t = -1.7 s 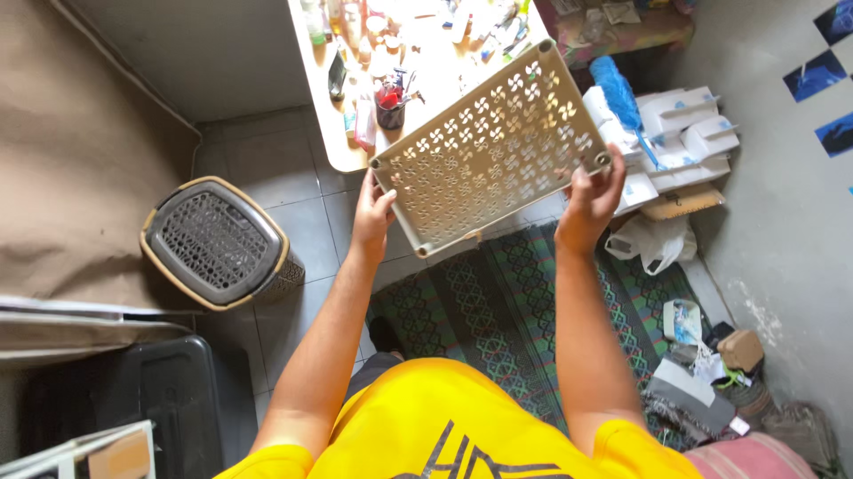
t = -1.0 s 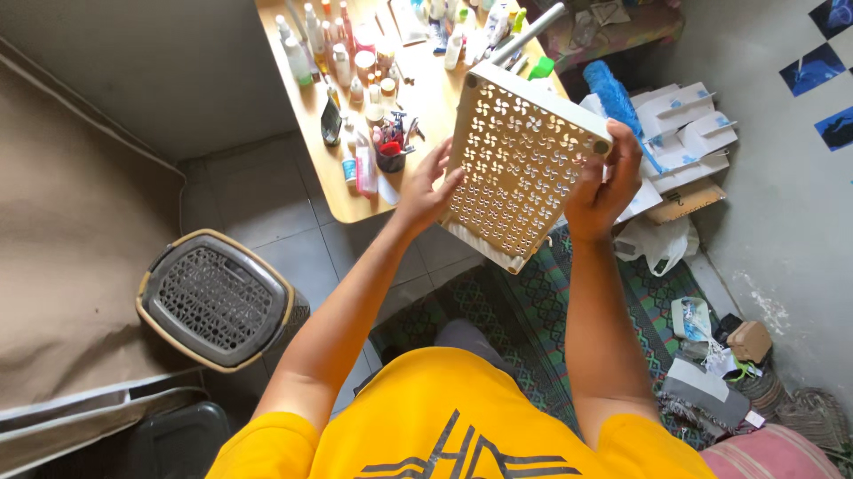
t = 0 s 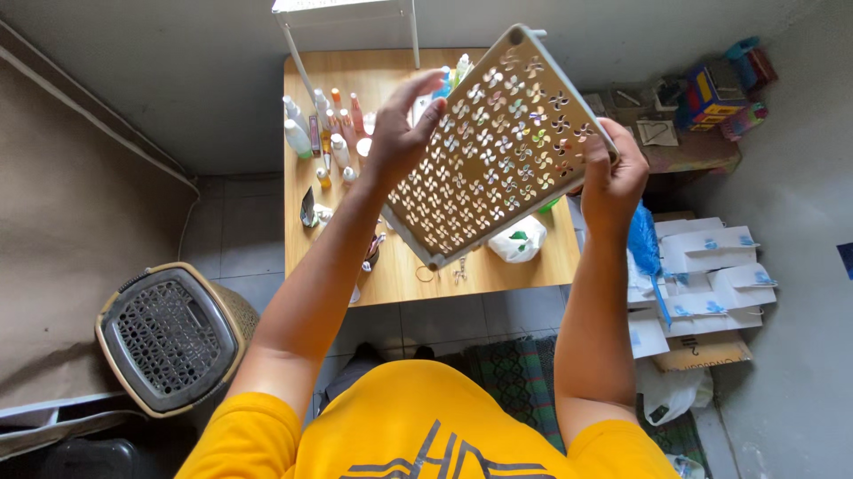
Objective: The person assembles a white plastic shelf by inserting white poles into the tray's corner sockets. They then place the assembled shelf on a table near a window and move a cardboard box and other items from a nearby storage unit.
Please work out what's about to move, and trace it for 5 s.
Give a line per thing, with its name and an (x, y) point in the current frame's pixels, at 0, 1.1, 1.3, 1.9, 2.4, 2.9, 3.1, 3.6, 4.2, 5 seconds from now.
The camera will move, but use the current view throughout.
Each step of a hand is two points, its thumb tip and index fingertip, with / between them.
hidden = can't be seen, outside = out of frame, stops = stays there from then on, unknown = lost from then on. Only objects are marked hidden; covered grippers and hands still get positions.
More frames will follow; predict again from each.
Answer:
white perforated plastic tray: (490, 149) outside outside outside outside outside outside outside outside hidden
left hand: (440, 103)/(436, 76) outside outside outside outside outside outside (312, 77)/(287, 33) (343, 311)/(291, 279) outside
right hand: (592, 132)/(589, 124) outside outside outside outside outside outside (424, 41)/(414, 12) (421, 238)/(381, 202) outside

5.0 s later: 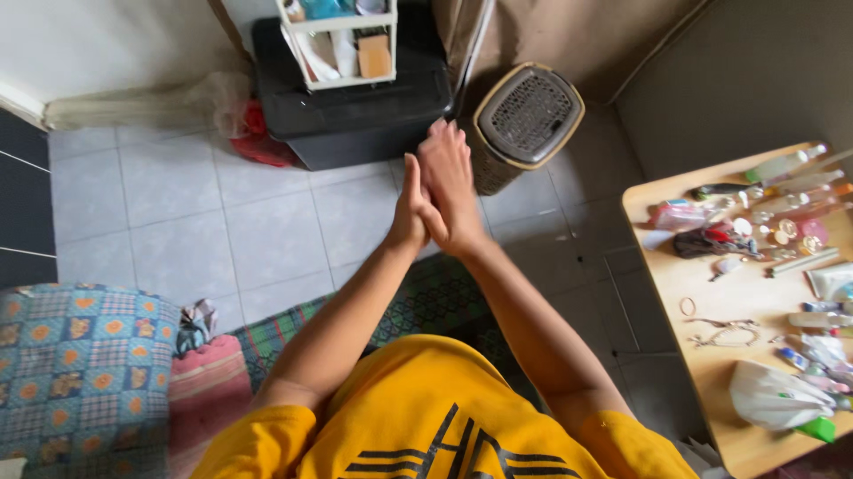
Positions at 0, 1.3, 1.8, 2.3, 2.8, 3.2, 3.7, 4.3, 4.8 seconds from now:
white tiered shelf rack with poles: (340, 33) (340, 33) (340, 33) (340, 33) (340, 33) (410, 39) (412, 71) (410, 72) (410, 51)
left hand: (406, 159)/(443, 131) (284, 39)/(318, 31) outside outside outside (377, 38)/(360, 17) (377, 65)/(371, 68) (366, 57)/(362, 60) (353, 30)/(350, 29)
right hand: (428, 204)/(446, 144) (381, 74)/(387, 52) (385, 35)/(389, 27) (381, 18)/(387, 12) (444, 15)/(458, 9) (462, 39)/(475, 34) (462, 71)/(466, 66) (457, 76)/(460, 66) (449, 71)/(456, 60)

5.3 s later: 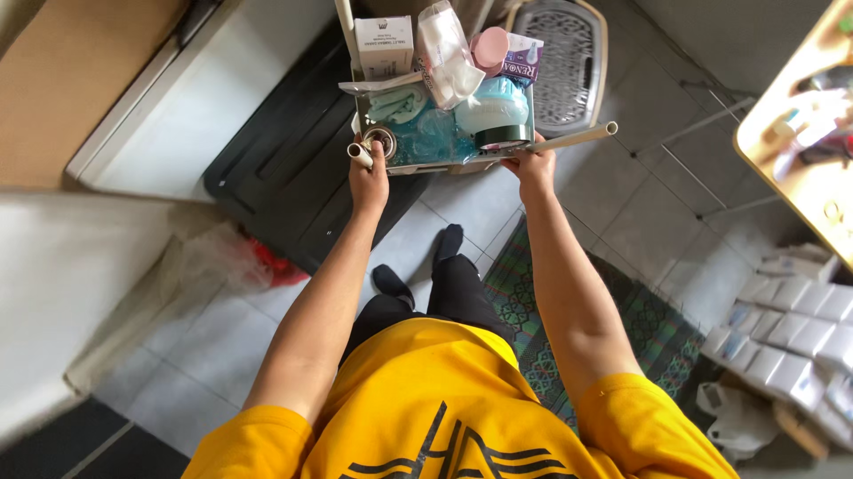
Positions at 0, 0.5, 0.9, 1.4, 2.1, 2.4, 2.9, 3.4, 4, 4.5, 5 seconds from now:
white tiered shelf rack with poles: (445, 106) (545, 85) (589, 58) (611, 23) (612, 20) (614, 18) (610, 24) (600, 31) (571, 13) stops
left hand: (377, 143)/(366, 131) (485, 98)/(476, 100) (539, 62)/(527, 64) (566, 2)/outside (572, 3)/outside (574, 6)/outside (569, 31)/(550, 12) (564, 41)/(545, 17) (581, 41)/outside outside outside
right hand: (515, 147)/(517, 127) (602, 143)/(607, 127) (645, 110)/(649, 94) (656, 78)/(660, 64) (664, 65)/(663, 57) (669, 63)/(669, 55) (676, 57)/(677, 42) (668, 62)/(672, 46) (649, 72)/(667, 74) (595, 36)/(592, 31) (556, 6)/outside

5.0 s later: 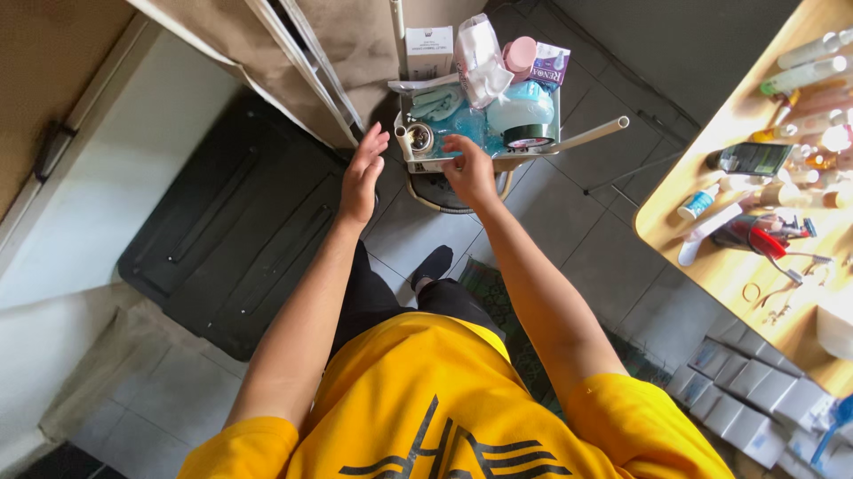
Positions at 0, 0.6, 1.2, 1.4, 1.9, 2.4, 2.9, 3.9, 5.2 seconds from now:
small round open jar: (418, 138) (418, 155) (416, 155) (419, 155) (446, 132) (418, 197) (326, 304) (337, 231) (306, 226)
left hand: (380, 158)/(378, 124) (392, 152)/(412, 144) (394, 143)/(412, 139) (389, 141)/(408, 137) (369, 110)/(391, 86) (328, 208)/(339, 158) (276, 293)/(296, 256) (274, 289)/(291, 272) (367, 224)/(389, 210)
right hand: (444, 161)/(447, 138) (426, 171)/(423, 135) (425, 167)/(417, 135) (426, 162)/(420, 131) (446, 154)/(445, 114) (425, 228)/(410, 178) (337, 317)/(315, 287) (341, 242)/(335, 218) (451, 205)/(450, 192)

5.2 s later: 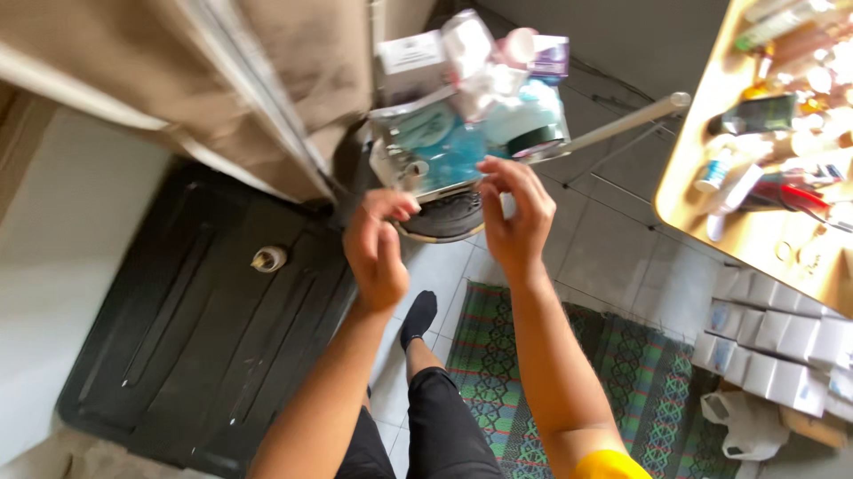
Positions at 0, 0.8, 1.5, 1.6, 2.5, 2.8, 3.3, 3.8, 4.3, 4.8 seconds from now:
light blue round container: (522, 117) (529, 107) (533, 113) (533, 114) (499, 213) (425, 275) (336, 316) (337, 289) (327, 298) (302, 308)
dark green tape roll: (536, 141) (535, 146) (541, 163) (540, 163) (534, 237) (466, 281) (359, 306) (350, 285) (372, 256) (334, 271)
left hand: (388, 222)/(410, 200) (533, 127)/(526, 69) (533, 139)/(540, 76) (534, 140)/(543, 77) (510, 234)/(483, 178) (431, 299)/(388, 261) (323, 331)/(296, 317) (323, 299)/(304, 287) (305, 299)/(284, 286) (371, 285)/(367, 264)
right hand: (488, 181)/(488, 161) (550, 145)/(569, 113) (570, 164)/(578, 141) (571, 165)/(579, 142) (553, 212)/(555, 189) (469, 263)/(464, 234) (346, 297)/(340, 285) (346, 273)/(349, 263) (377, 248)/(383, 234) (394, 260)/(403, 235)

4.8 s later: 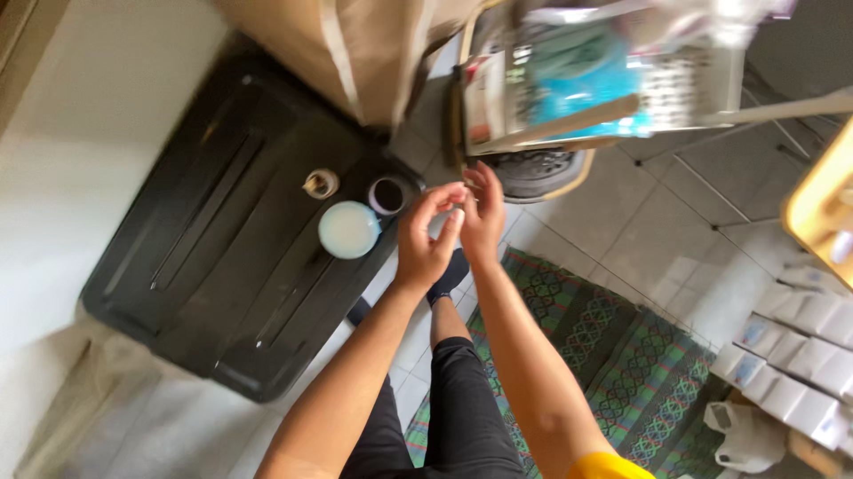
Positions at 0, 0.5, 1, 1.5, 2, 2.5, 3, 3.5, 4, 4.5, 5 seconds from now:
blue gel bead pack: (586, 109) (586, 109) (606, 89) (742, 88) (678, 148) (705, 135) (714, 157) (613, 232) (418, 254) (340, 208) (313, 209)
blue gel bead pack: hidden (588, 71) (588, 71) (580, 84) (614, 73) (608, 96) (621, 131) (546, 241) (392, 256) (326, 218) (320, 215)
left hand: (458, 213)/(458, 188) (595, 158)/(583, 93) (593, 106)/(584, 64) (562, 102)/(581, 53) (653, 65)/(655, 58) (652, 70)/(646, 68) (669, 109)/(666, 98) (561, 206)/(565, 204) (393, 279)/(357, 233) (331, 241)/(286, 221) (316, 238)/(284, 214)
right hand: (466, 193)/(482, 165) (612, 106)/(655, 74) (600, 98)/(630, 75) (727, 105)/(758, 89) (671, 158)/(696, 146) (699, 150)/(720, 137) (723, 168)/(734, 145) (621, 240)/(629, 215) (426, 247)/(431, 233) (348, 208)/(353, 198) (331, 216)/(334, 197)

